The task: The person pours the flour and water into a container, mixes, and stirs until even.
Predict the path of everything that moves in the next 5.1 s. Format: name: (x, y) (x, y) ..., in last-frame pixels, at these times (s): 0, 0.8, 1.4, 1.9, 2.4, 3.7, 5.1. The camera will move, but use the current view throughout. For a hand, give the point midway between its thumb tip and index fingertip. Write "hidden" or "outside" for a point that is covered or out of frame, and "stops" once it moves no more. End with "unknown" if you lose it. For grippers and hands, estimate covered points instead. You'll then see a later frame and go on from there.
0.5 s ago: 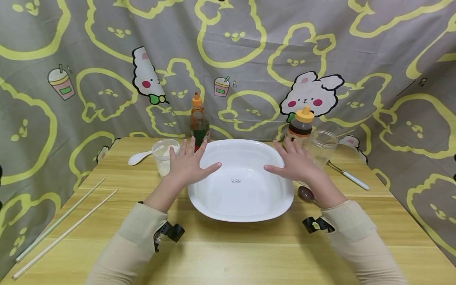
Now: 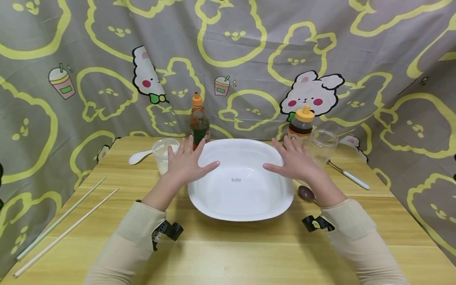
short clear jar of flour: (164, 155) (164, 155) (164, 155) (164, 155) (169, 159) (172, 161) (186, 143)
right hand: (271, 152) (282, 154) (284, 167) (284, 171) (284, 171) (285, 175) (285, 175)

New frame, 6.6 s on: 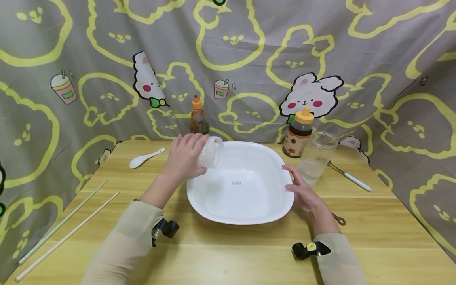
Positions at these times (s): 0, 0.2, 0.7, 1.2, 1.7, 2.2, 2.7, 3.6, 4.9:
short clear jar of flour: (202, 152) (203, 152) (204, 151) (208, 150) (208, 150) (209, 149) (211, 148) stops
left hand: (206, 152) (208, 153) (211, 152) (215, 151) (214, 152) (218, 153) (221, 154) (223, 150) (225, 150)

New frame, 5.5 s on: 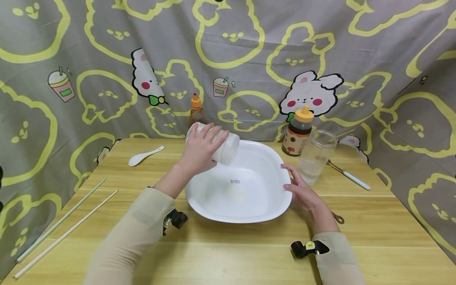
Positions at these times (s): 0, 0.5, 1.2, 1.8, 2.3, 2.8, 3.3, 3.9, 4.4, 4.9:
short clear jar of flour: (214, 144) (199, 130) (173, 134) (168, 153) (165, 162) stops
left hand: (222, 147) (200, 129) (173, 128) (163, 146) (162, 157) (161, 157) (160, 156) (158, 155) (171, 149) (189, 164)

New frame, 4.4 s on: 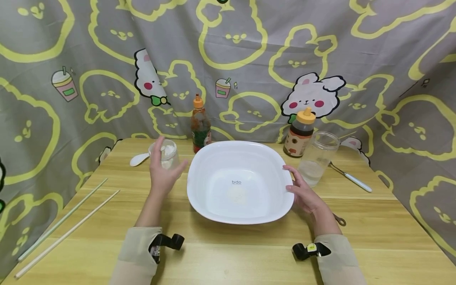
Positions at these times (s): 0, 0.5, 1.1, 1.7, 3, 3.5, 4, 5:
tall clear water jar: (318, 158) (318, 158) (318, 158) (318, 158) (318, 159) (310, 155) (305, 156) (295, 159)
left hand: (174, 149) (191, 164) (194, 172) stops
right hand: (285, 177) (285, 177) (286, 177) (296, 170) (321, 154) (311, 150) (306, 151) (294, 157)

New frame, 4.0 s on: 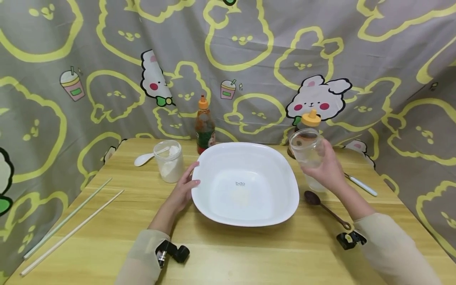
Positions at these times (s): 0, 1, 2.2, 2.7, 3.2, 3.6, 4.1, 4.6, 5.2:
tall clear water jar: (311, 158) (300, 161) (301, 167) (298, 168) stops
right hand: (311, 153) (300, 159) (289, 166) (286, 167) (286, 166) stops

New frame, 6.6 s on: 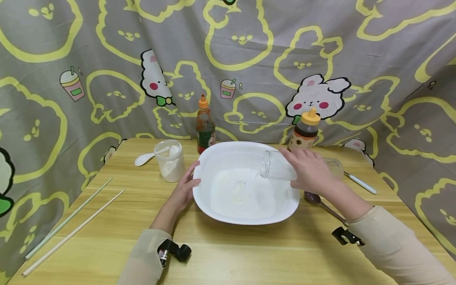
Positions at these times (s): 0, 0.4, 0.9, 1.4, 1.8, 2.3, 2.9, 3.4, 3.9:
tall clear water jar: (300, 167) (299, 166) (299, 157) (320, 148) (321, 151) (320, 158) (320, 162) stops
right hand: (286, 167) (288, 166) (299, 158) (320, 140) (325, 143) (325, 150) (326, 157) (339, 162) (346, 183)

